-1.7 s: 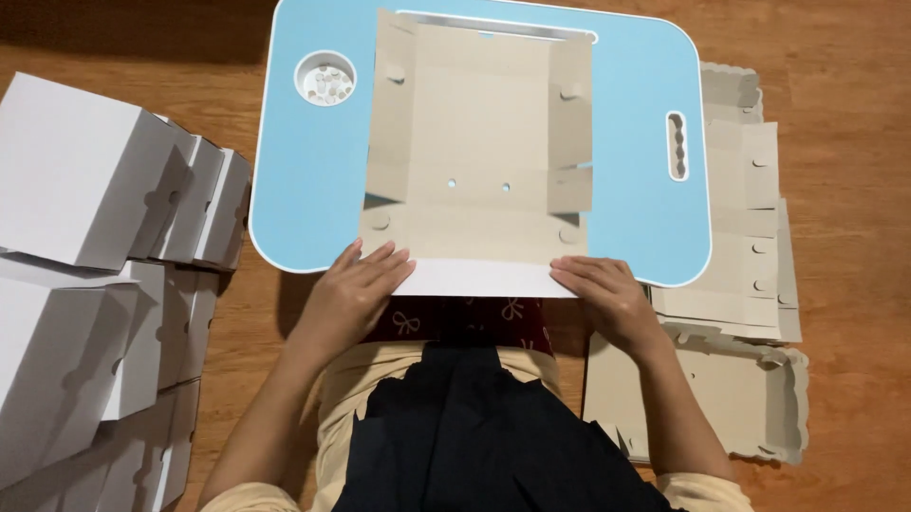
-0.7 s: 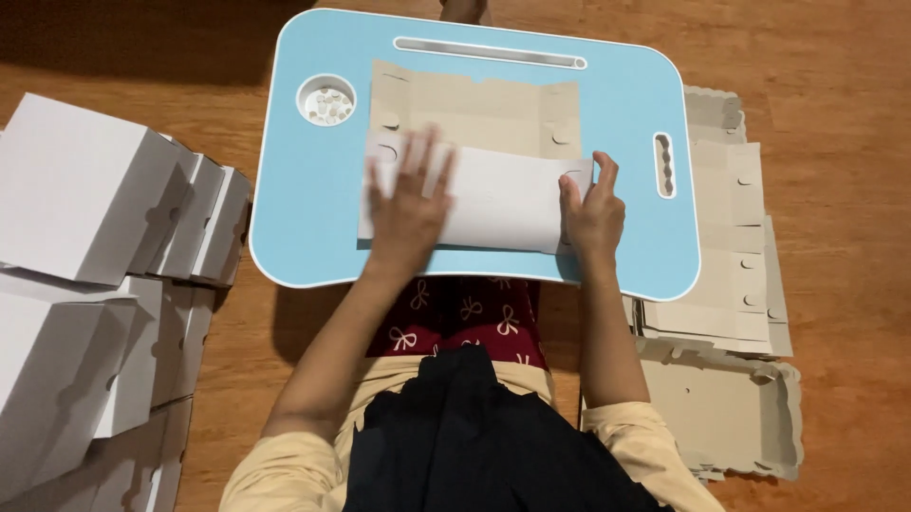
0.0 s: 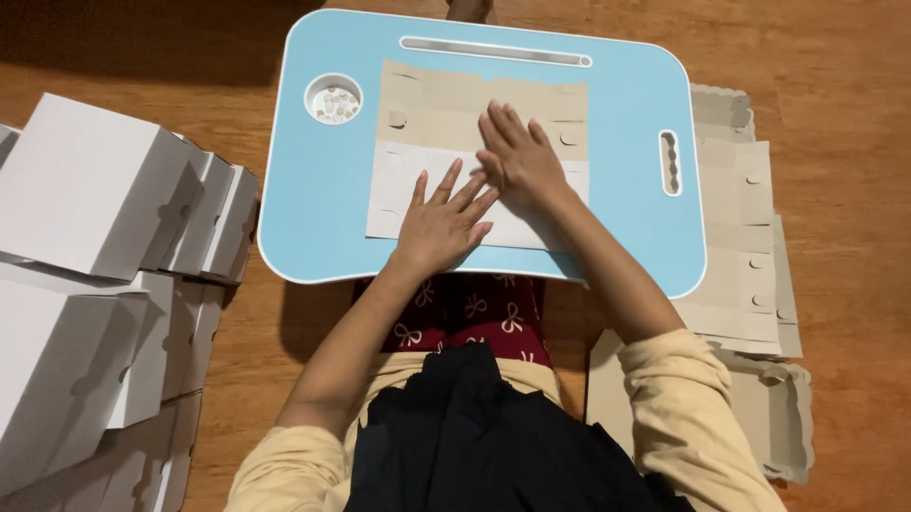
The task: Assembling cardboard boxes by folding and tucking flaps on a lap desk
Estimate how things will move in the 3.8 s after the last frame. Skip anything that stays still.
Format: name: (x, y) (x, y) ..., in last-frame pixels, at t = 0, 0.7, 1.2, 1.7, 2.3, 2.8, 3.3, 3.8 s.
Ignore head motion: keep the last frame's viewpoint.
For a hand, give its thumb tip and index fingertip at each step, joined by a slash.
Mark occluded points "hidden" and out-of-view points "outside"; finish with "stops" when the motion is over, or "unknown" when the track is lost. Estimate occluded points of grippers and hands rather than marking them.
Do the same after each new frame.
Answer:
left hand: (492, 224)/(496, 193) (492, 219)/(500, 181) (457, 177)/(466, 167) (487, 145)/(486, 112) (445, 128)/(441, 94) (438, 126)/(437, 93) (480, 130)/(481, 98) (425, 126)/(425, 94)
right hand: (479, 156)/(481, 119) (494, 98)/(508, 83) (489, 145)/(488, 131) (490, 136)/(487, 117) (508, 124)/(535, 98) (509, 115)/(525, 87) (484, 120)/(490, 89) (532, 104)/(554, 79)

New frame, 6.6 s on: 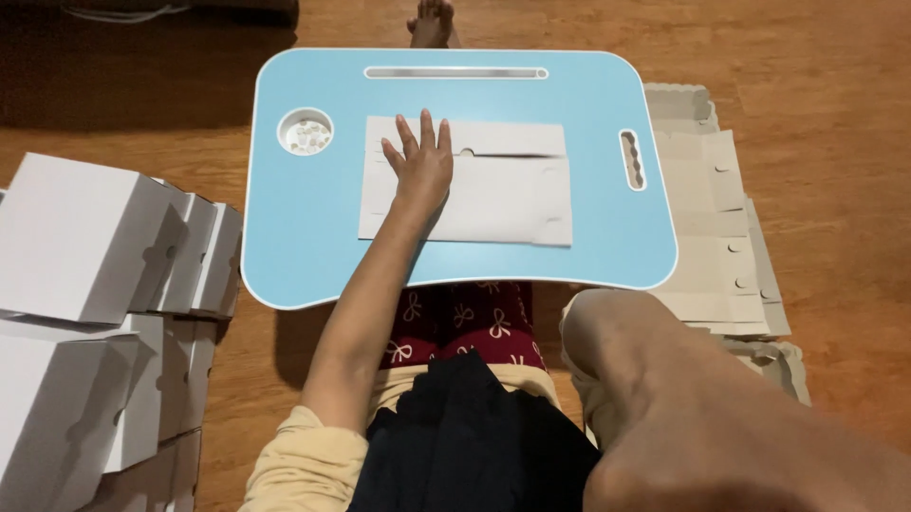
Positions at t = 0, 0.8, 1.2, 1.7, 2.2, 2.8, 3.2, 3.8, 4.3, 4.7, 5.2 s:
white and tan cardboard box blank: (465, 181) (459, 173) (463, 176) (459, 178) (450, 177) (452, 172) (450, 173) (457, 181) (443, 206) (450, 181) (449, 175)
left hand: (421, 167)/(442, 124) (484, 169)/(485, 134) (498, 174)/(488, 132) (466, 165)/(465, 127) (437, 148)/(441, 118) (364, 143)/(346, 107) (363, 197)/(342, 176) (359, 216)/(343, 207) (359, 283)/(358, 255) (367, 288)/(374, 257) (345, 268)/(357, 260)

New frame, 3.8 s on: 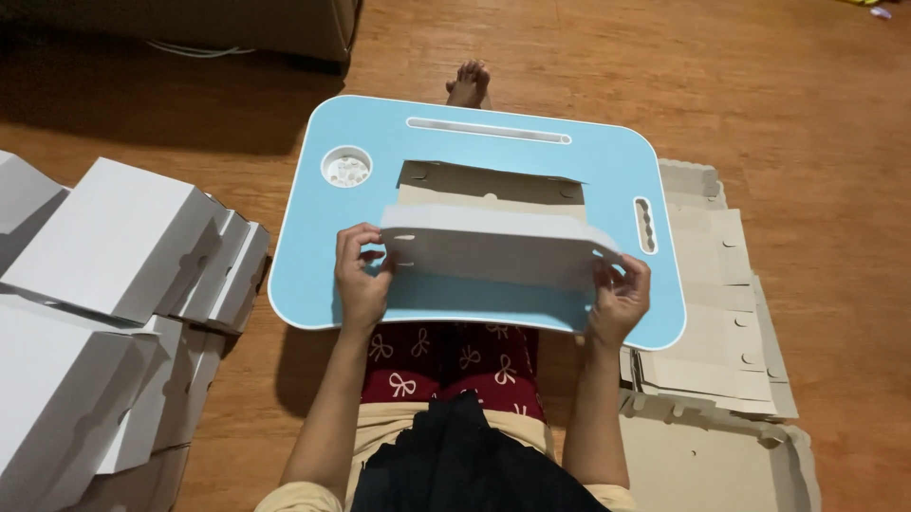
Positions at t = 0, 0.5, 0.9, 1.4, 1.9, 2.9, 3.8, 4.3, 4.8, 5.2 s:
white and tan cardboard box blank: (492, 228) (477, 249) (487, 227) (486, 221) (477, 215) (461, 200) (459, 194) (460, 194) (464, 186) (469, 192)
left hand: (396, 249)/(383, 240) (388, 314)/(393, 286) (395, 319)/(407, 290) (376, 297)/(390, 291) (412, 321)/(422, 273) (543, 301)/(543, 271) (518, 283)/(524, 272) (514, 284)/(523, 270) (517, 280)/(532, 262) (530, 281)/(554, 249)
right hand: (593, 261)/(617, 253) (577, 312)/(590, 316) (596, 312)/(590, 292) (573, 319)/(584, 287) (560, 327)/(556, 290) (535, 291)/(527, 266) (533, 273)/(545, 242) (519, 272)/(541, 240) (531, 262)/(525, 267) (542, 275)/(531, 275)

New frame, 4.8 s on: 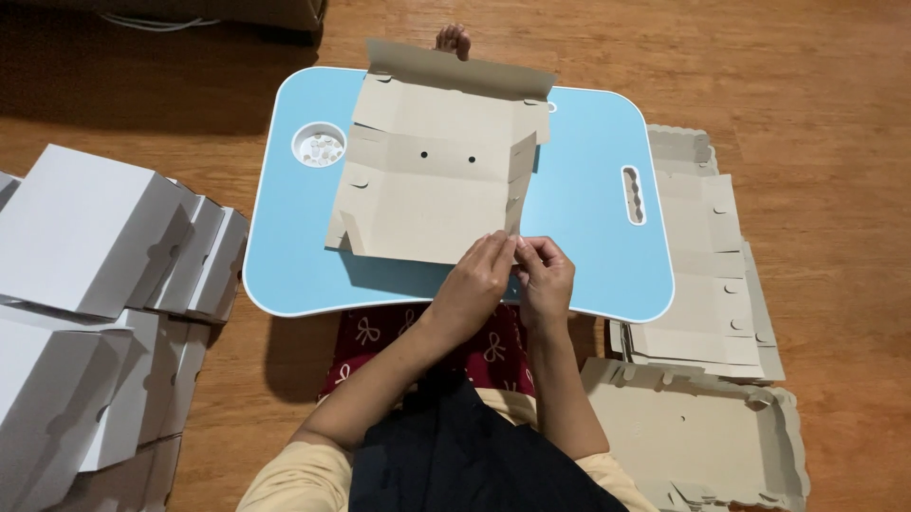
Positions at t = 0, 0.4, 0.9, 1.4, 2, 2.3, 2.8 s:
white and tan cardboard box blank: (444, 161) (450, 166) (455, 167) (474, 170) (509, 166) (509, 163) (500, 161)
left hand: (503, 258)/(518, 238) (517, 258)/(540, 224) (368, 226)/(376, 201) (410, 243)/(415, 227) (488, 227)/(482, 198) stops
right hand: (518, 238)/(512, 244) (530, 252)/(518, 251) (565, 237)/(564, 222) (439, 262)/(434, 239) (523, 253)/(535, 215) (510, 253)/(520, 219) (497, 248)/(499, 219)

